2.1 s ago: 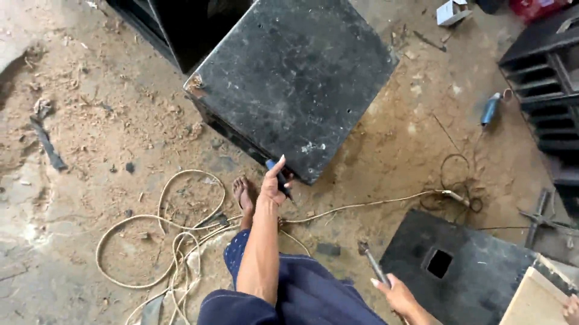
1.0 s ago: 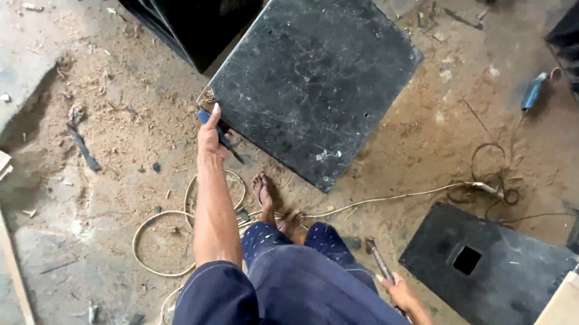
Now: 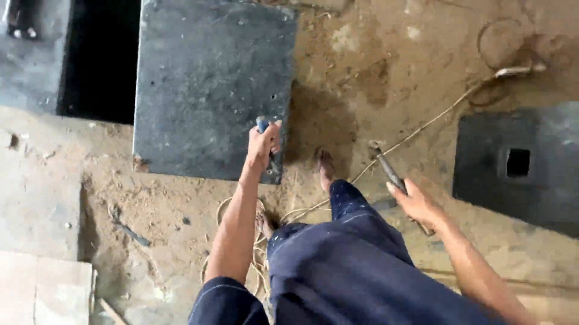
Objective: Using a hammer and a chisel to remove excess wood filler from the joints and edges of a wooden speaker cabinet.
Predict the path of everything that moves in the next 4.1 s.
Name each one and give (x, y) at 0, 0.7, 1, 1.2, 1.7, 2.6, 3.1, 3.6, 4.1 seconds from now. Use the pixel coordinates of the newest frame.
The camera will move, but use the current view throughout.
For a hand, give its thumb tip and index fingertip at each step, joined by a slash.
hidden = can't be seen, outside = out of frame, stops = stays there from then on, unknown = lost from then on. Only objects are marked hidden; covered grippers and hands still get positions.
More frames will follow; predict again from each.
claw hammer: (396, 181) (342, 192) (318, 154) (310, 151) (299, 168) (306, 133) (310, 110) (322, 108) (327, 134)
blue-handled chisel: (266, 137) (274, 138) (276, 139) (274, 140) (276, 138) (280, 134) (281, 132) (272, 136) (280, 140)
left hand: (280, 122)/(274, 137) (291, 132)/(284, 143) (292, 138)/(285, 146) (291, 139)/(282, 149) (290, 146)/(285, 153) (295, 130)/(287, 144) (295, 127)/(284, 140) (290, 128)/(284, 147) (294, 135)/(288, 147)
right hand: (393, 188)/(398, 191) (346, 212)/(351, 206) (324, 179)/(334, 166) (316, 179)/(326, 161) (312, 191)/(303, 161) (313, 152)/(306, 124) (314, 119)/(313, 99) (326, 118)/(321, 100) (333, 149)/(330, 125)

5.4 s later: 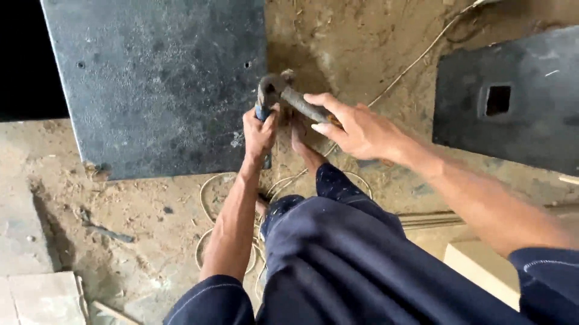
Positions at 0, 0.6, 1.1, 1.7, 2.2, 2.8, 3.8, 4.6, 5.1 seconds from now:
claw hammer: (309, 110) (341, 94) (354, 179) (348, 126) (322, 117) (327, 126) (314, 117) (325, 101) (309, 111)
blue-handled chisel: (261, 116) (242, 141) (244, 152) (230, 129) (253, 127) (255, 123) (250, 129) (256, 125) (261, 118)
left hand: (275, 109)/(270, 124) (257, 133)/(246, 150) (249, 162)/(242, 159) (239, 109)/(242, 129) (267, 114)/(263, 128) (269, 108)/(255, 131) (257, 116)/(255, 129) (263, 115)/(260, 125) (266, 114)/(261, 107)
right hand: (319, 146)/(306, 119) (342, 112)/(342, 83) (350, 188)/(351, 169) (351, 141)/(346, 113) (331, 128)/(311, 102) (334, 147)/(320, 102) (323, 134)/(305, 102) (325, 117)/(307, 90) (322, 120)/(298, 93)

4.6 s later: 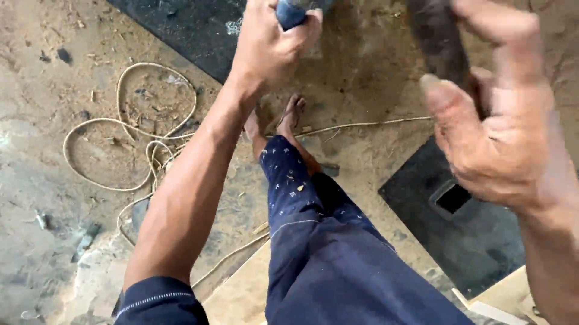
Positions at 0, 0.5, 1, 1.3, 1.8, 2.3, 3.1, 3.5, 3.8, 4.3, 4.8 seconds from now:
claw hammer: (448, 63) (400, 59) (408, 60) (403, 51) (410, 58) (410, 59) (433, 45) (483, 68) (439, 166) (417, 170) (424, 176)
blue-handled chisel: (289, 18) (299, 17) (309, 2) (301, 7) (317, 0) outside (320, 13) (299, 8) outside (244, 89) (233, 100)
left hand: (310, 12)/(295, 23) (312, 17)/(312, 2) (334, 15)/(314, 23) (326, 11)/(314, 7) (333, 9)/outside (327, 24)/(306, 24) (326, 40)/(310, 36) (317, 31)/(300, 38) outside (277, 96)/(236, 76) (247, 93)/(229, 95)
right hand: (416, 90)/(443, 17) (406, 90)/(411, 17) (406, 98)/(413, 36) (406, 79)/(410, 17) (405, 85)/(409, 30) (421, 59)/(439, 22) (412, 69)/(429, 32) (469, 84)/(488, 44) (435, 175)/(447, 145) (415, 179)/(420, 158) (415, 180)/(419, 157)

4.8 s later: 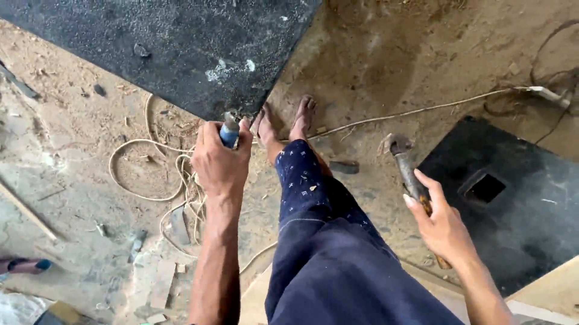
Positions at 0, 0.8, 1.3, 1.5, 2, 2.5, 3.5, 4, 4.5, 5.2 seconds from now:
claw hammer: (416, 191) (372, 163) (374, 185) (386, 190) (378, 213) (310, 169) (372, 133) (338, 116) (336, 98) (381, 144)
blue-handled chisel: (229, 135) (183, 158) (269, 81) (269, 86) (275, 84) (278, 92) (278, 56) (288, 60) (286, 47) (270, 88)
left hand: (241, 127)/(225, 131) (205, 140)/(207, 162) (307, 88)/(271, 99) (305, 98)/(274, 106) (301, 102)/(275, 106) (291, 112)/(283, 111) (295, 70)/(277, 81) (302, 78)/(287, 85) (300, 69)/(284, 79) (264, 96)/(258, 100)
right hand: (405, 198)/(413, 172) (359, 175)/(370, 152) (368, 198)/(376, 179) (376, 197)/(383, 186) (339, 229)/(407, 188) (293, 212)/(330, 158) (346, 126)/(365, 133) (329, 139)/(352, 94) (332, 124)/(351, 111) (371, 141)/(375, 148)

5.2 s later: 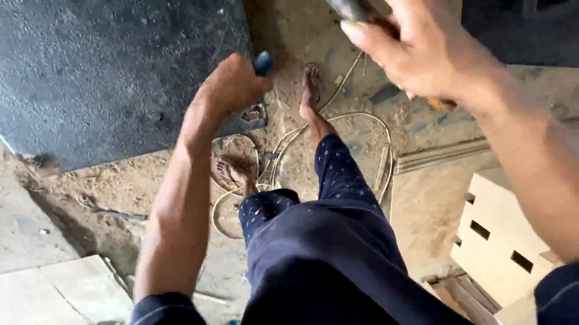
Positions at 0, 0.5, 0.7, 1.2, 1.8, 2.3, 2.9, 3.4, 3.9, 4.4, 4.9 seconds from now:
claw hammer: (366, 16) (360, 96) (355, 118) (357, 88) (379, 48) (331, 41) (364, 54) (383, 97) (349, 166) (367, 205) (370, 49)
blue-handled chisel: (259, 67) (251, 90) (237, 90) (240, 39) (261, 52) (261, 42) (263, 31) (247, 97) (257, 91) (218, 101) (209, 64)
left hand: (260, 77)/(259, 84) (271, 104)/(241, 81) (238, 100)/(229, 83) (269, 32)/(260, 56) (287, 47)/(278, 66) (279, 48)/(271, 68) (282, 22)/(278, 33) (263, 108)/(241, 96) (265, 104)/(255, 93) (244, 95)/(232, 113) (231, 40)/(235, 71)
right hand: (353, 22)/(366, 27) (359, 113)/(358, 80) (354, 130)/(355, 100) (360, 111)/(356, 78) (350, 77)/(371, 22) (338, 71)/(334, 25) (362, 74)/(364, 30) (383, 110)/(387, 85) (344, 170)/(347, 149) (364, 205)/(368, 180) (362, 71)/(359, 29)

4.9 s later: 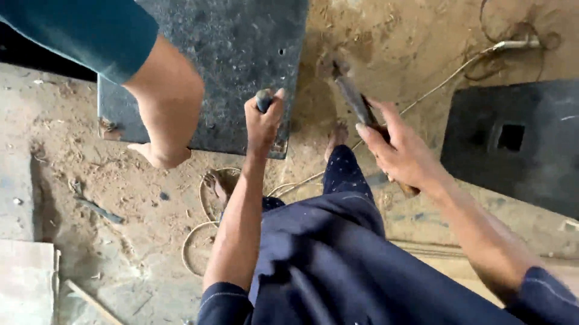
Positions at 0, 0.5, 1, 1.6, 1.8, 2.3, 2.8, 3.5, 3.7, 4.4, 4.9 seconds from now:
claw hammer: (369, 122) (338, 101) (381, 88) (365, 164) (364, 172) (333, 165) (371, 139) (404, 116) (398, 122) (359, 155) (365, 149)
blue-handled chisel: (264, 103) (280, 107) (267, 106) (286, 112) (293, 113) (293, 118) (287, 111) (296, 109) (300, 92) (325, 106) (322, 110)
left hand: (284, 94)/(279, 113) (296, 105)/(289, 119) (280, 99)/(275, 114) (311, 111)/(299, 125) (314, 113)/(301, 126) (308, 123)/(293, 132) (306, 113)/(300, 121) (316, 109)/(296, 121) (317, 95)/(305, 104) (332, 119)/(324, 124) (327, 123)/(322, 123)
right hand: (361, 131)/(365, 110) (341, 136)/(347, 89) (373, 122)/(390, 70) (366, 182)/(371, 155) (362, 193)/(370, 162) (337, 189)/(350, 156) (344, 172)/(374, 138) (376, 135)/(409, 92) (380, 144)/(399, 108) (348, 164)/(363, 141) (355, 155)/(364, 140)

